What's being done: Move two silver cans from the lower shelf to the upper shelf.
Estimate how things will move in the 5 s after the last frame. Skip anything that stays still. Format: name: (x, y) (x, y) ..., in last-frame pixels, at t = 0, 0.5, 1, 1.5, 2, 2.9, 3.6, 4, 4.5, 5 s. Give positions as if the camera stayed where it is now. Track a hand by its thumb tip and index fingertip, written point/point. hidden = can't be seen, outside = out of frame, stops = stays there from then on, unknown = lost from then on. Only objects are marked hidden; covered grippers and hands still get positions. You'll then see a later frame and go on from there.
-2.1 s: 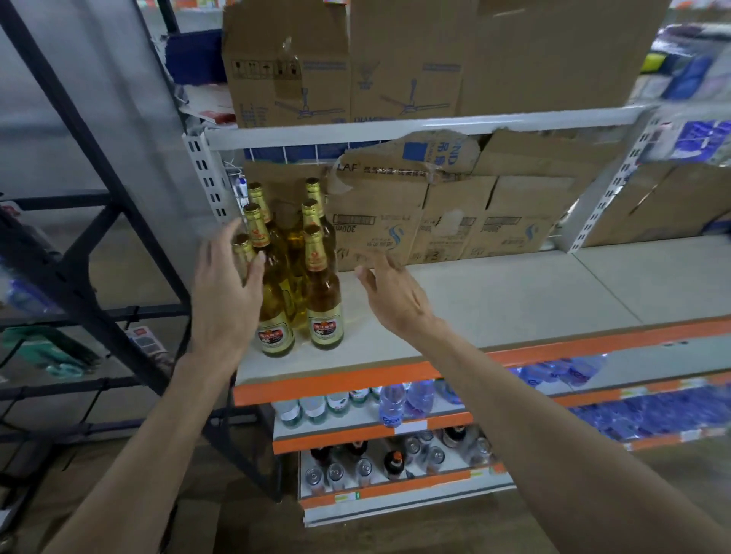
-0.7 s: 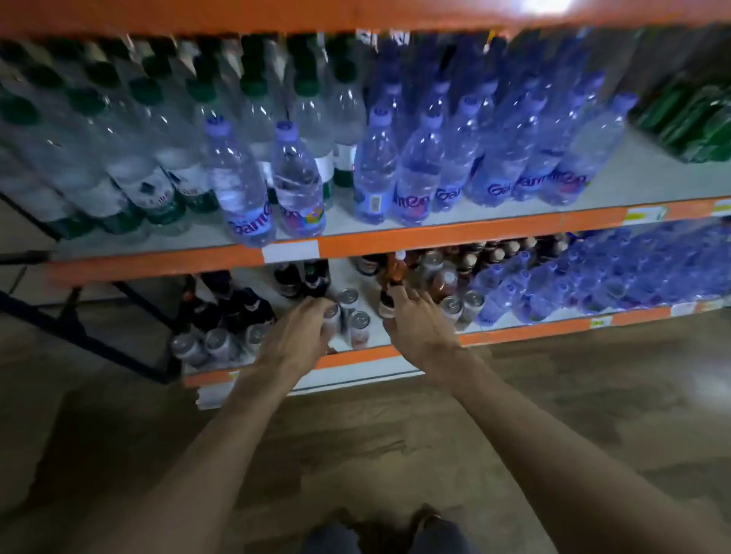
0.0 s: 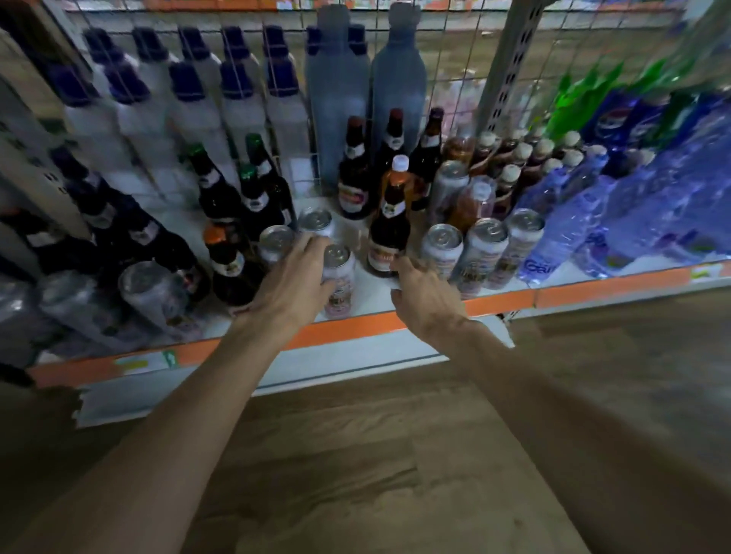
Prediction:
silver beer can: (338, 281) (338, 281) (338, 281) (337, 277) (341, 260) hidden hidden hidden hidden hidden
silver beer can: (440, 258) (440, 258) (429, 269) (425, 271) (397, 259) hidden hidden hidden hidden hidden
left hand: (333, 280)/(328, 242) (350, 279)/(340, 240) (346, 280)/(336, 237) (344, 282)/(320, 241) (353, 265)/(338, 227) unknown
right hand: (407, 283)/(397, 258) (436, 255)/(443, 222) (435, 261)/(447, 226) (424, 251)/(446, 230) (391, 265)/(409, 229) unknown

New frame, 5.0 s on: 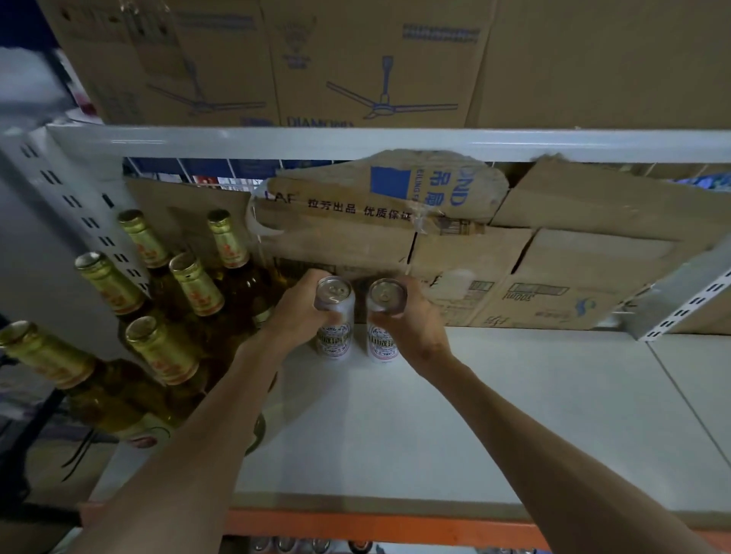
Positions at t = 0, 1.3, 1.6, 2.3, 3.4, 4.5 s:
silver beer can: (333, 318) (331, 317) (331, 317) (335, 316) (331, 299) (331, 299)
left hand: (339, 317)/(332, 281) (339, 302)/(331, 284) (336, 303)/(323, 273) (338, 303)/(323, 274) outside outside
right hand: (368, 316)/(389, 284) (375, 303)/(387, 278) (376, 303)/(392, 279) (389, 303)/(396, 284) outside outside

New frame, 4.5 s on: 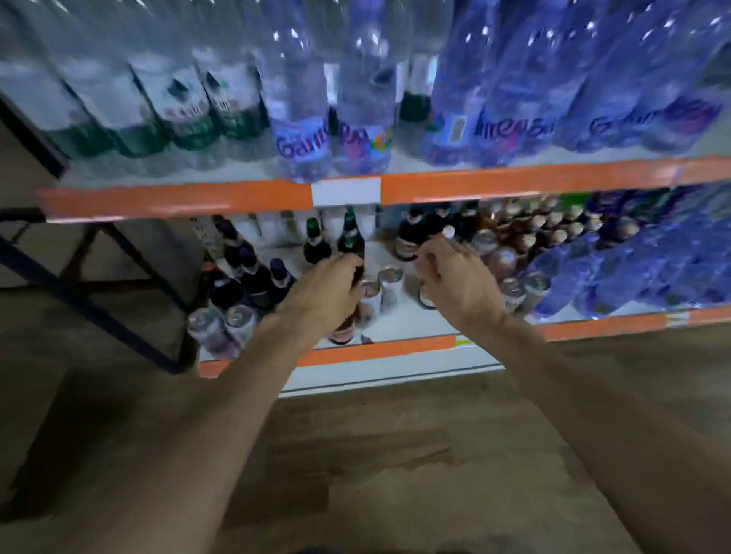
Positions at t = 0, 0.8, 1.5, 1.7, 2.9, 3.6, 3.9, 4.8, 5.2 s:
silver beer can: (368, 303) (368, 303) (369, 304) (374, 301) hidden outside outside outside outside
silver beer can: (391, 288) (391, 288) (388, 287) (394, 288) hidden hidden outside outside outside
left hand: (363, 285)/(359, 268) (377, 295)/(381, 280) (374, 301)/(365, 278) (380, 300)/(370, 280) unknown
right hand: (424, 259)/(423, 255) (409, 302)/(413, 286) (384, 288)/(398, 266) (393, 288)/(402, 269) unknown

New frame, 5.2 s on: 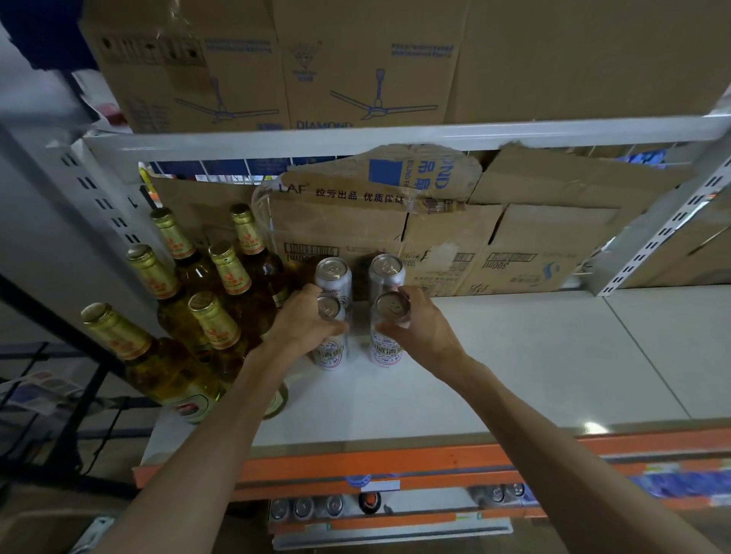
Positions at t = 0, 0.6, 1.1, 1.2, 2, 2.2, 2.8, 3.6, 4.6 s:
silver beer can: (329, 331) (332, 331) (331, 331) (331, 332) (328, 303) (328, 296) stops
left hand: (350, 329)/(331, 299) (347, 315)/(333, 299) (342, 318)/(331, 300) (340, 319)/(329, 300) (394, 340)/(381, 305) (406, 441)/(391, 402) outside outside (316, 516)/(302, 501)
right hand: (379, 325)/(396, 293) (385, 317)/(388, 291) (383, 319)/(388, 291) (383, 319)/(388, 292) (443, 328)/(449, 307) (495, 442)/(500, 402) outside outside (329, 517)/(336, 491)

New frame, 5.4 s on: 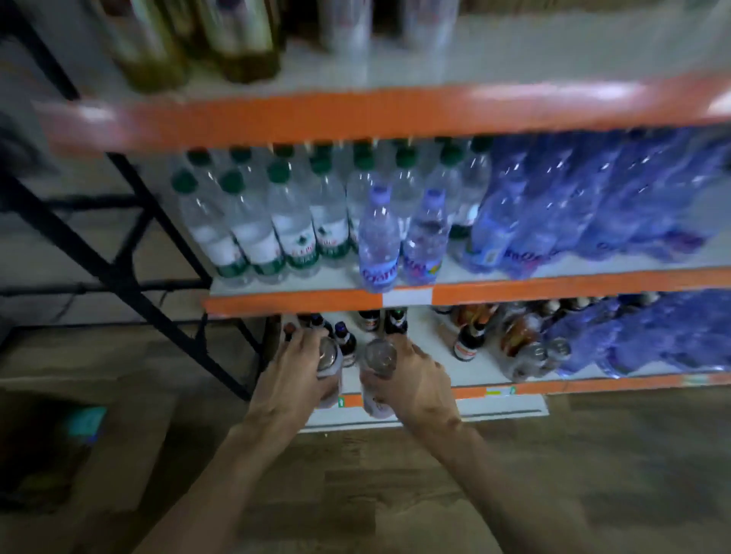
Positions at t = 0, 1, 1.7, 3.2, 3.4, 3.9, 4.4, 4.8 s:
silver beer can: (328, 371) hidden outside outside outside outside outside outside
silver beer can: (378, 377) hidden outside outside outside outside outside outside

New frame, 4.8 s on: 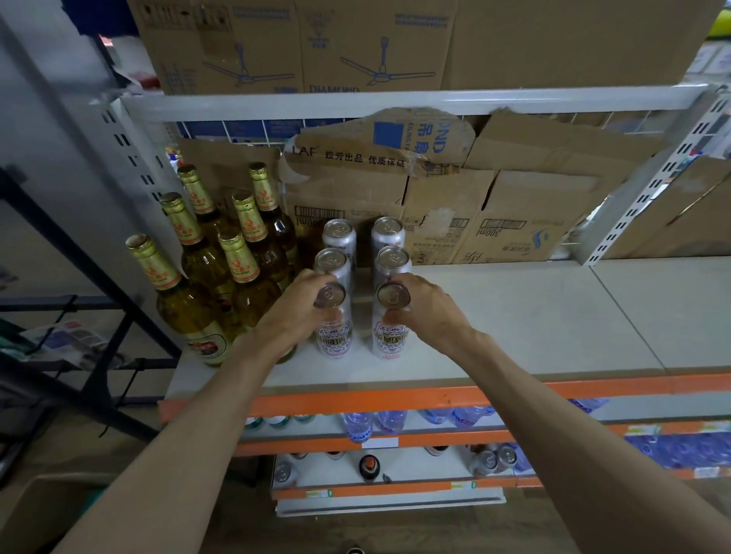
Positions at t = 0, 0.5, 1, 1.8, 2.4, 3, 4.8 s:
silver beer can: (286, 474) (286, 474) (286, 474) (286, 474) (286, 474) hidden (310, 473)
left hand: (341, 316)/(340, 284) (343, 316)/(338, 275) (350, 296)/(338, 260) outside/(285, 550) outside (307, 535)/(301, 517) (322, 477)/(306, 462)
right hand: (383, 320)/(391, 282) (385, 316)/(388, 276) (394, 289)/(406, 259) outside/(464, 553) outside (357, 515)/(363, 499) (378, 480)/(387, 469)

